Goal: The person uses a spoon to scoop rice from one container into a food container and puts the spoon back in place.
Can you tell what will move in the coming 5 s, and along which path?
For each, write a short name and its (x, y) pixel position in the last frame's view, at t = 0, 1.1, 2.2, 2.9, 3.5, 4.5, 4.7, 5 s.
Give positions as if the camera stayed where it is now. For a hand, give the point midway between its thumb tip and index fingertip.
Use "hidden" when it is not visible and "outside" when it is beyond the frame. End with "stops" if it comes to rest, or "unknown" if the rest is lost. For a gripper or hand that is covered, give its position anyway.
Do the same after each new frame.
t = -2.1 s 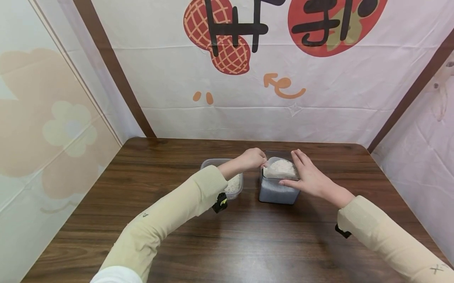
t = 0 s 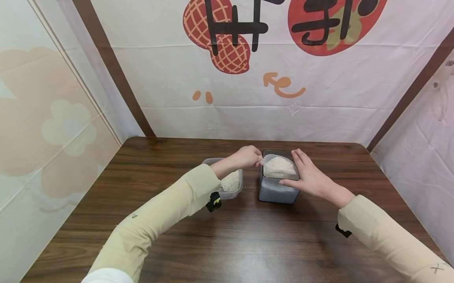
translucent plastic rice scoop: (278, 164) (277, 162) (275, 158) (271, 156) (263, 155) (246, 154) (240, 154) (233, 154)
left hand: (251, 162) (251, 161) (247, 158) (240, 156) (233, 156) (217, 157) (212, 157) (204, 158)

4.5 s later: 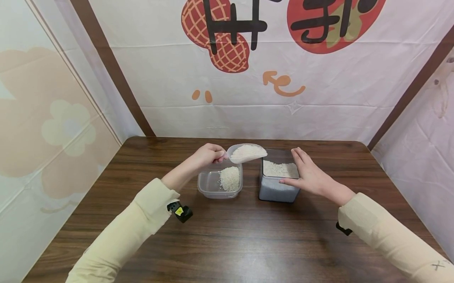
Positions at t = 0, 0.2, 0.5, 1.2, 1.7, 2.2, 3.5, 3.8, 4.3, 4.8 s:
translucent plastic rice scoop: (245, 153) (240, 153) (233, 154) (219, 158) (214, 162) (213, 167) (213, 177) stops
left hand: (216, 156) (211, 157) (204, 158) (190, 162) (186, 164) (184, 167) (185, 172) (186, 172) (186, 171) (190, 170)

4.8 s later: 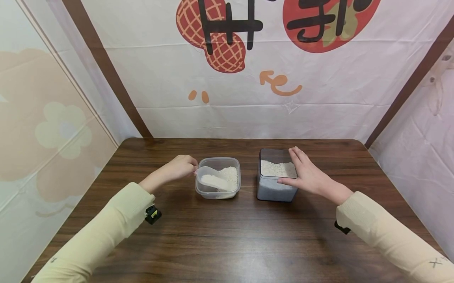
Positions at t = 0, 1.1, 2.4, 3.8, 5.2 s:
translucent plastic rice scoop: (212, 177) (215, 170) (228, 152) (250, 146) (261, 152)
left hand: (187, 171) (192, 163) (201, 148) (223, 143) (238, 146)

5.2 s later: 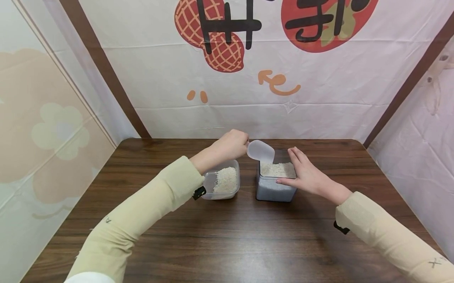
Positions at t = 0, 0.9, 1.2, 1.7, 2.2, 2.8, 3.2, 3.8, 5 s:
translucent plastic rice scoop: (260, 151) (261, 153) (260, 153) (263, 152) (267, 154) (270, 159) (272, 162) (274, 166) hidden
left hand: (237, 145) (236, 146) (236, 146) (241, 143) (247, 146) (255, 149) (259, 150) (261, 156) (266, 165)

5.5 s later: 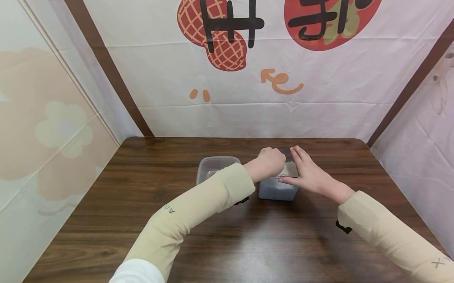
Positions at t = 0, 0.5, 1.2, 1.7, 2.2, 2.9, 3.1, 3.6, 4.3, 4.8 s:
left hand: (269, 165) (271, 173) (272, 176) (270, 175) (271, 171) (270, 166) (268, 166) (263, 161) (260, 162) (254, 161)

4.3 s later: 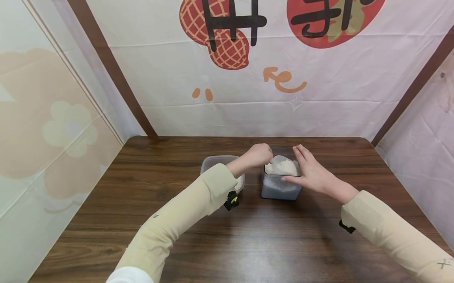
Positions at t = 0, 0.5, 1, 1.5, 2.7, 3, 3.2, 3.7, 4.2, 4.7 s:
translucent plastic rice scoop: (281, 165) (282, 164) (282, 164) (281, 162) (280, 159) (279, 159) (278, 158) (275, 157) (272, 155) (267, 155)
left hand: (262, 161) (257, 160) (256, 160) (255, 159) (250, 156) (249, 156) (249, 155) (245, 155) (242, 155) (236, 154)

